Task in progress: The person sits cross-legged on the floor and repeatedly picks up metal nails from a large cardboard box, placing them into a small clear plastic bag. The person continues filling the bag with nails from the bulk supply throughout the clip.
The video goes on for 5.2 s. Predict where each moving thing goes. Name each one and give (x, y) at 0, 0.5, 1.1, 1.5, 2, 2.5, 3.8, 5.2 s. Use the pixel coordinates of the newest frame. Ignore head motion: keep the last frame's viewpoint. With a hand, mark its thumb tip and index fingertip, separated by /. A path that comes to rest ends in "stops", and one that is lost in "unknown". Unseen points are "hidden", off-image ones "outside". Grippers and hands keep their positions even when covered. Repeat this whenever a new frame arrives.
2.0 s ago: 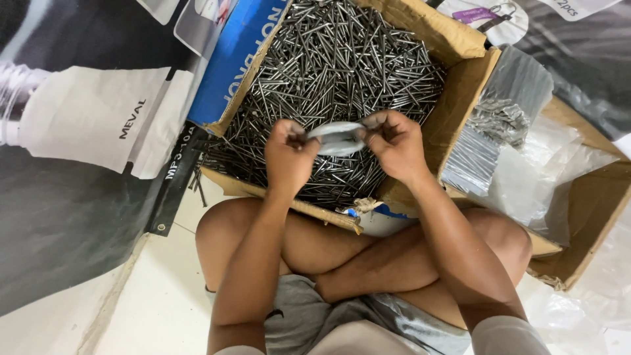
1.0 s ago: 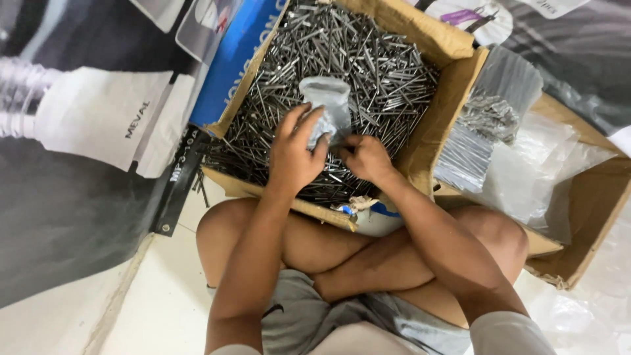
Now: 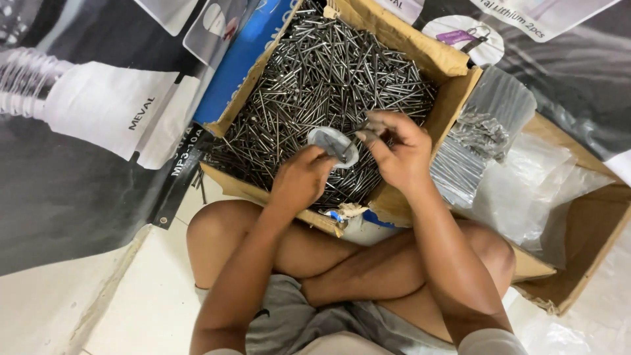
small clear plastic bag: (333, 148) (323, 150) (325, 154) (326, 165) (327, 163) (322, 166) (331, 154) (339, 175)
small bunch of metal nails: (355, 141) (334, 150) hidden hidden hidden hidden hidden hidden
left hand: (329, 165)/(334, 162) (334, 179)/(330, 173) (318, 152)/(317, 147) (313, 158)/(309, 152) (319, 165)/(316, 159) (312, 159)/(307, 154) (318, 142)/(310, 139) (322, 186)/(324, 181)
right hand: (359, 133)/(368, 115) (340, 146)/(337, 141) (329, 162)/(326, 159) (339, 156)/(338, 152) (334, 176)/(336, 174) (326, 173)/(327, 171) (346, 164)/(344, 147) (359, 181)/(359, 167)

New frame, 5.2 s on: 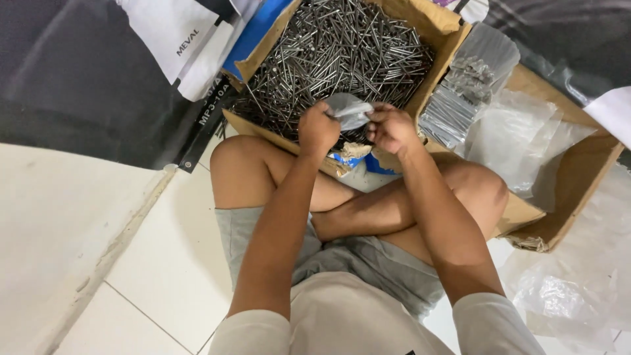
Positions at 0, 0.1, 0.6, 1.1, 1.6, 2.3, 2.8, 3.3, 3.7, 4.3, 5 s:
small clear plastic bag: (348, 110) (348, 115) (338, 119) (305, 103) (338, 109) (329, 82) (333, 84) (330, 81) (331, 86) (329, 81) (332, 80)
small bunch of metal nails: hidden hidden hidden hidden hidden hidden (339, 123) (344, 114) (364, 76) (341, 94) hidden
left hand: (333, 120)/(335, 117) (333, 120)/(333, 116) (324, 119)/(322, 117) (293, 95)/(295, 106) (329, 116)/(322, 111) (314, 97)/(308, 89) (324, 96)/(314, 95) (322, 88)/(309, 96) (323, 98)/(320, 92) (318, 90)/(315, 89) (329, 98)/(328, 85)
right hand: (365, 114)/(366, 106) (363, 119)/(363, 109) (346, 122)/(356, 112) (304, 84)/(316, 89) (352, 107)/(356, 95) (345, 97)/(348, 91) (334, 134)/(335, 126) (344, 125)/(340, 111) (356, 79)/(358, 71) (350, 102)/(345, 95) (336, 95)/(341, 92)

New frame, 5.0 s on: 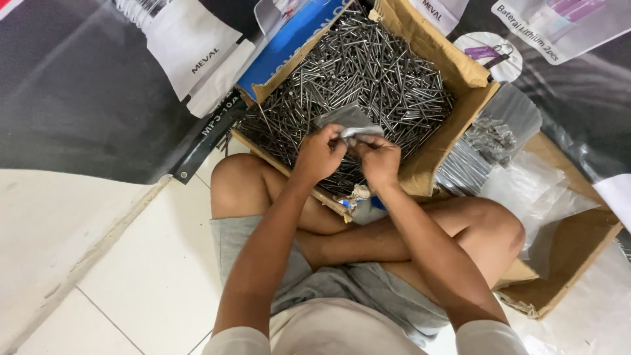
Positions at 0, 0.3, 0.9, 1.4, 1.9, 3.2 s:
small clear plastic bag: (350, 124) (348, 122) (345, 126) (345, 136) (346, 132) (334, 114)
left hand: (345, 144)/(346, 131) (334, 137)/(333, 125) (333, 140)/(327, 128) (341, 148)/(332, 135) (333, 130)/(323, 126) (325, 127)/(313, 120)
right hand: (351, 139)/(356, 136) (348, 144)/(343, 136) (358, 129)/(364, 128) (355, 140)/(360, 128) (359, 139)/(363, 126) (342, 152)/(342, 149)

